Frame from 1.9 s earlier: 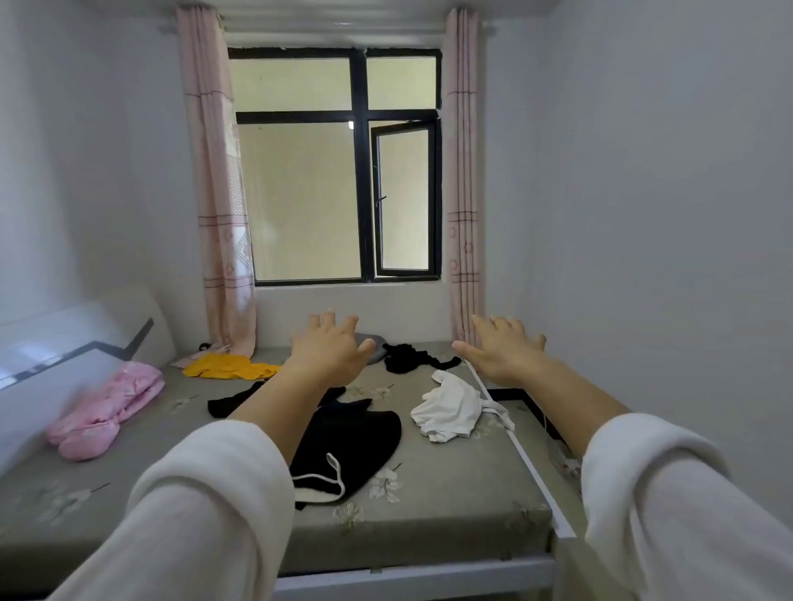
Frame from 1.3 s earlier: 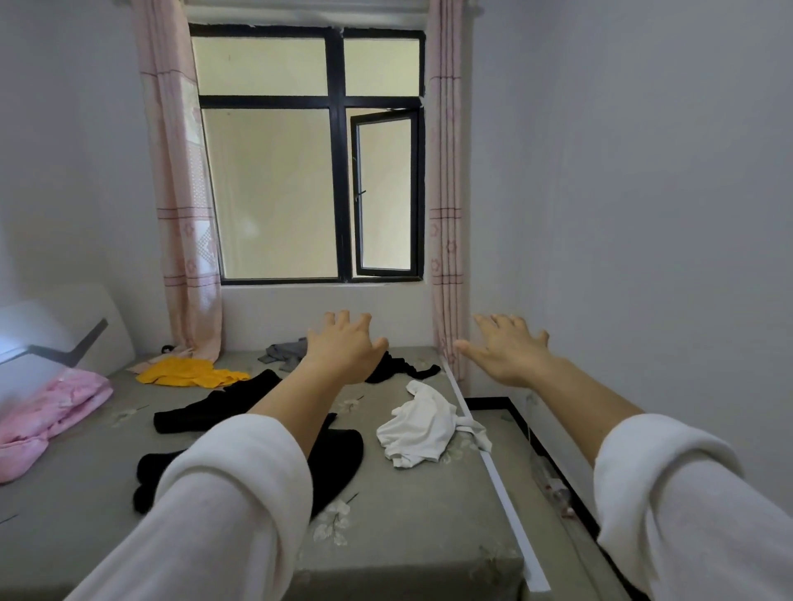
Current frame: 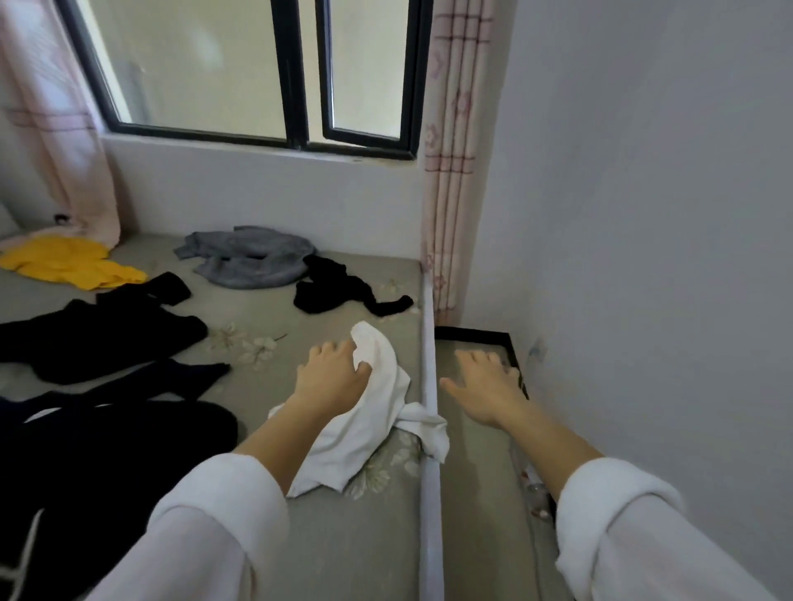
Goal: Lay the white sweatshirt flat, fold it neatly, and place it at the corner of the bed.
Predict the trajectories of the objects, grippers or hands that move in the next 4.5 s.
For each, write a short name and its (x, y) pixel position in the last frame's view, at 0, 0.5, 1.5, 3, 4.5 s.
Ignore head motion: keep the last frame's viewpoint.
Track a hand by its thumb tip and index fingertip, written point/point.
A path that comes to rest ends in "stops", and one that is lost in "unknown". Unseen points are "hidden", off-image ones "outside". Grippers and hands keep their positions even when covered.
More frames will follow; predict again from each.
white sweatshirt: (359, 415) (359, 415) (346, 438) (342, 400) (344, 332)
left hand: (362, 359)/(350, 342) (375, 418)/(357, 419) (309, 503)/(300, 522) (340, 469)/(293, 473) (276, 220)/(288, 228)
right hand: (442, 374)/(456, 349) (427, 391)/(423, 381) (370, 433)/(369, 435) (377, 407)/(345, 399) (314, 275)/(339, 277)

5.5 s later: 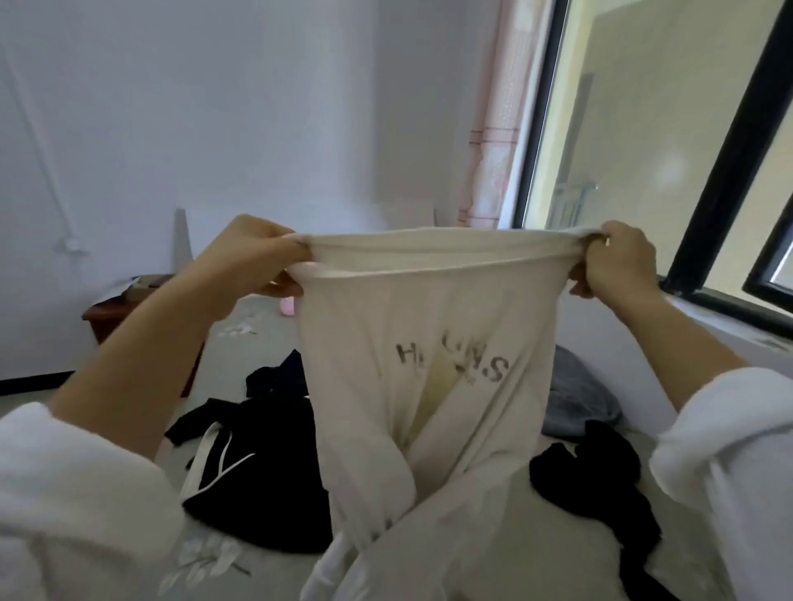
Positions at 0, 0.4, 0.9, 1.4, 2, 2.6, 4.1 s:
white sweatshirt: (424, 403) (417, 459) (418, 488) (428, 432) (409, 472) (469, 382) (455, 570)
left hand: (305, 258)/(309, 272) (387, 391)/(389, 388) (412, 347)/(417, 354) (333, 285)/(334, 291) (339, 344)/(337, 342) (347, 286)/(352, 290) outside
right hand: (600, 244)/(576, 256) (475, 273)/(478, 275) (459, 393)/(453, 368) (510, 317)/(513, 320) (525, 360)/(528, 339) (572, 304)/(566, 311) outside

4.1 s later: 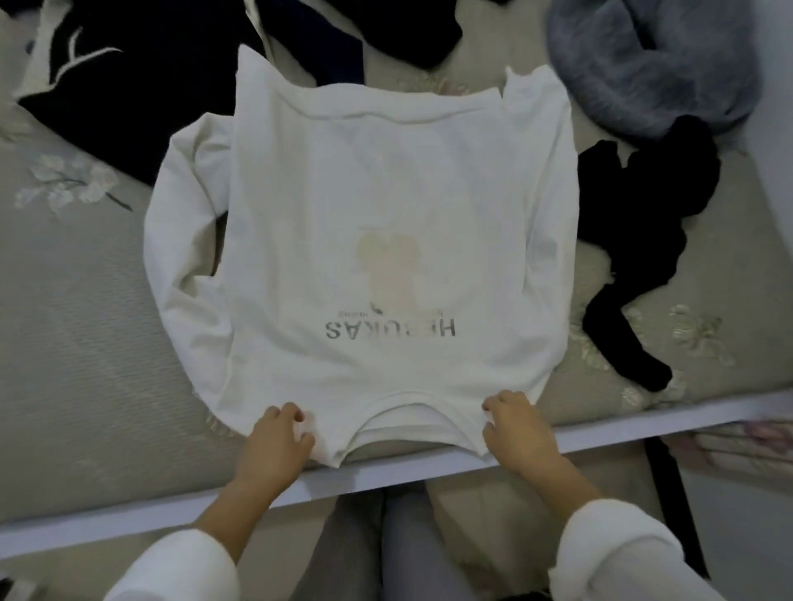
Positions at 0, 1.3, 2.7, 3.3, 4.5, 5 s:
white sweatshirt: (378, 266) (410, 242) (457, 230) (487, 239) (561, 238) (516, 261)
left hand: (304, 430)/(299, 418) (498, 281)/(470, 248) (553, 278)/(525, 262) (545, 325)/(561, 307) (633, 288)/(629, 302) (587, 375)/(627, 347)
right hand: (489, 418)/(485, 401) (568, 232)/(560, 235) (658, 195)/(657, 188) (760, 229)/(768, 225) outside/(790, 280) (786, 344)/outside

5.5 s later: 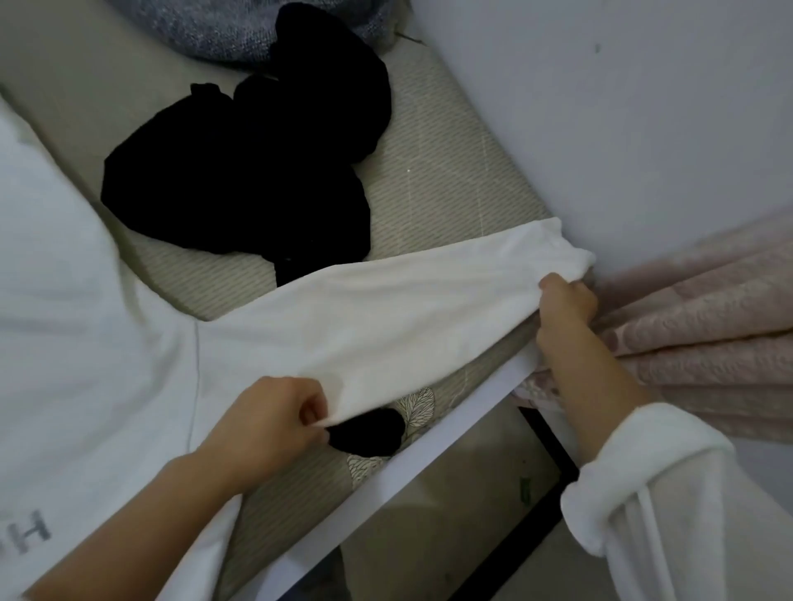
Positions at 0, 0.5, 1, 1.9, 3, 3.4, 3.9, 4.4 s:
white sweatshirt: (81, 366) (2, 379) outside outside outside outside outside outside
left hand: (323, 423)/(323, 416) (300, 409)/(275, 339) (171, 522)/(170, 443) outside outside outside outside unknown
right hand: (543, 281)/(547, 279) (489, 241)/(497, 227) outside (151, 485)/(166, 430) outside/(5, 410) outside outside outside

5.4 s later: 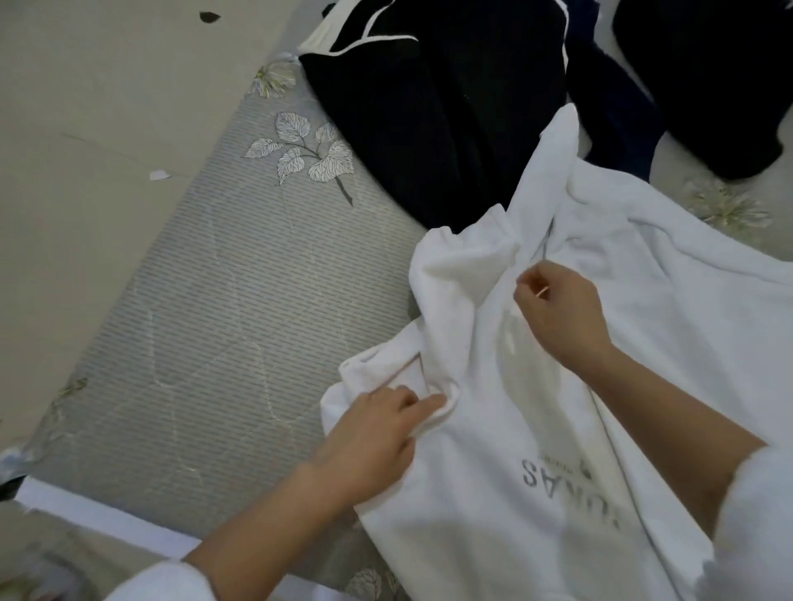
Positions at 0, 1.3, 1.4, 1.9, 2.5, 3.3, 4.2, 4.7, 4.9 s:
white sweatshirt: (570, 397) (617, 430) (620, 436) (616, 421) (616, 426) (615, 437) (636, 435) (640, 597) (655, 583)
left hand: (411, 429)/(445, 390) (409, 494)/(459, 440) (392, 531)/(453, 451) (492, 414)/(472, 365) (519, 513)/(498, 441) outside/(462, 576) (442, 543)/(468, 511) outside outside
right hand: (520, 287)/(520, 281) (770, 374)/outside (769, 412)/(782, 396) outside (690, 460)/(694, 413) outside outside outside outside

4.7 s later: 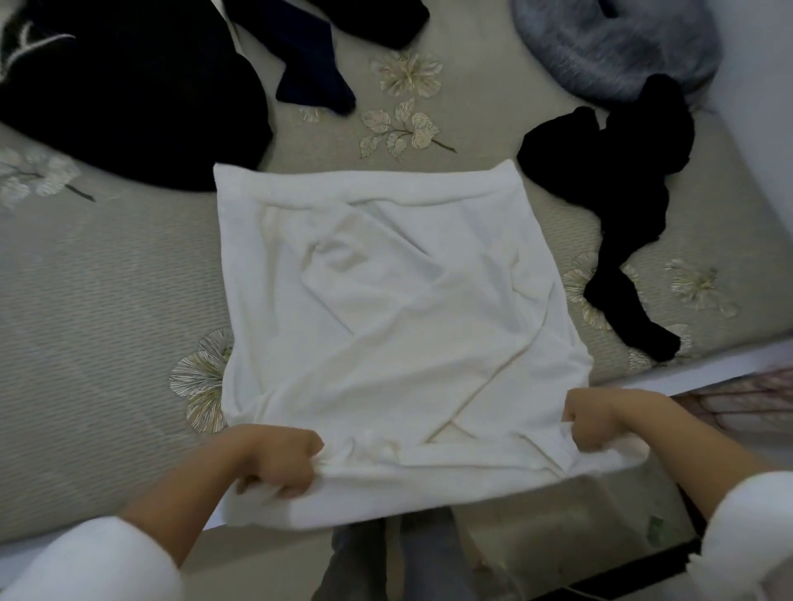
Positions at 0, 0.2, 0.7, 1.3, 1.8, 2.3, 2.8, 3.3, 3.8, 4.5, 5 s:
white sweatshirt: (403, 341) (395, 323) (393, 262) (403, 261) (390, 258) (395, 259) (402, 252) (401, 257) (345, 231) (287, 259) (298, 261)
left hand: (287, 488)/(300, 472) (277, 416)/(307, 409) (259, 206)/(264, 207) (261, 180)/(243, 169) (384, 219)/(368, 193) (459, 263)/(441, 238) (521, 238)/(518, 210) (462, 283)/(453, 257) (309, 229)/(333, 228) (242, 278)/(233, 270) (213, 235)/(217, 255)
right hand: (590, 438)/(590, 440) (556, 358)/(570, 363) (496, 176)/(507, 182) (495, 159)/(506, 156) (527, 216)/(524, 212) (571, 286)/(582, 306) (550, 286)/(564, 281) (538, 254)/(529, 256) (390, 227)/(372, 198) (316, 269)/(308, 267) (376, 294)/(388, 306)

